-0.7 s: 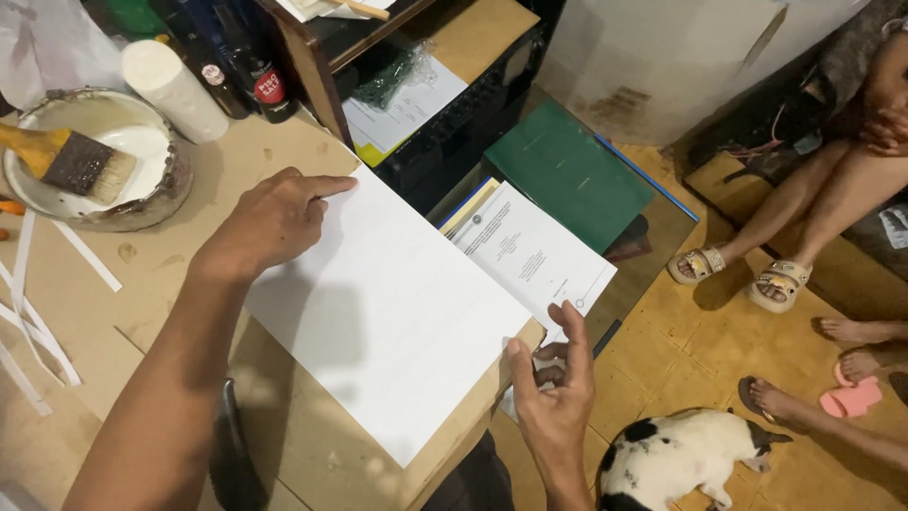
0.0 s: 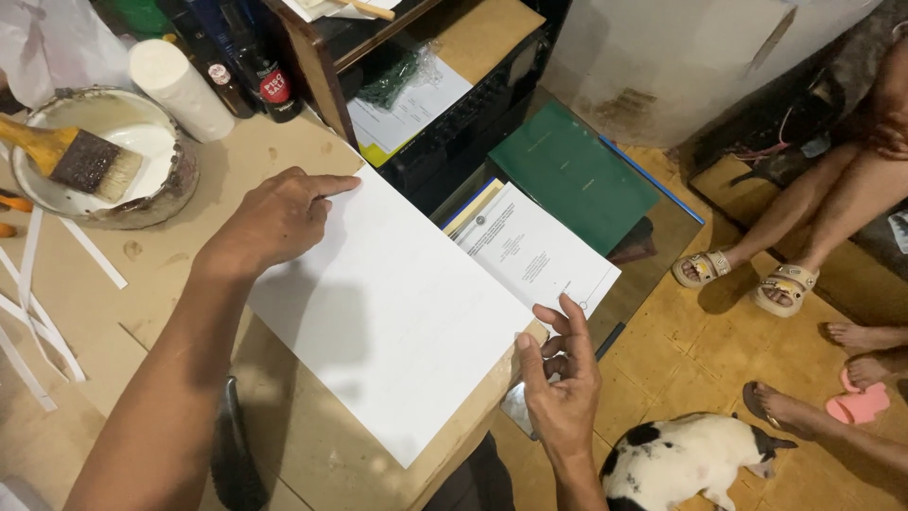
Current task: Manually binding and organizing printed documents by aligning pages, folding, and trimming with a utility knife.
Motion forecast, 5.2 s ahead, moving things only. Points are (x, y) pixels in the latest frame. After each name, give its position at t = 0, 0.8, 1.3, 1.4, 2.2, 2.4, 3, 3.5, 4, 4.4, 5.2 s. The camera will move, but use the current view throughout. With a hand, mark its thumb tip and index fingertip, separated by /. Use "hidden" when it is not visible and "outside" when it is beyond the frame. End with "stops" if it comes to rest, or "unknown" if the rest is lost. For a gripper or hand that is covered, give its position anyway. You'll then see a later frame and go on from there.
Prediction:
left hand: (316, 199)/(356, 182) (318, 202)/(357, 183) (311, 200)/(358, 177) (310, 200)/(357, 178) (427, 277)/(377, 201) (443, 302)/(385, 214) (382, 252)/(364, 190) (398, 265)/(380, 207) (402, 280)/(382, 225) (404, 272)/(380, 222) (434, 295)/(383, 208)
right hand: (524, 340)/(561, 296) (531, 327)/(565, 287) (527, 315)/(562, 283) (526, 314)/(562, 284) (555, 321)/(567, 293) (587, 335)/(602, 304) (170, 231)/(139, 167) (131, 232)/(160, 169) (203, 181)/(169, 169) (196, 196)/(149, 182) (399, 223)/(371, 196)

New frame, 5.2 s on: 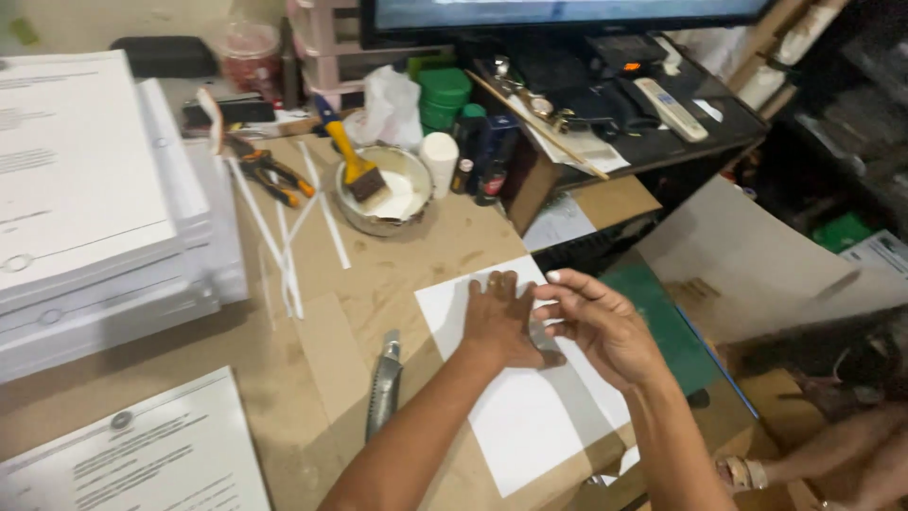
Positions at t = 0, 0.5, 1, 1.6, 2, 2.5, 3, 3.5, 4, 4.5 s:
left hand: (564, 365)/(534, 289) (570, 360)/(530, 270) (569, 356)/(531, 267) (571, 360)/(531, 267) (572, 367)/(531, 269) (572, 370)/(530, 272) (565, 370)/(526, 274) (577, 368)/(531, 269) stops
right hand: (569, 301)/(551, 276) (559, 273)/(541, 258) (555, 264)/(533, 253) (571, 297)/(548, 284) (599, 339)/(573, 319) (636, 399)/(610, 386) (671, 435)/(643, 425) (581, 295)/(559, 272) (558, 274)/(537, 253) (560, 285)/(540, 264)

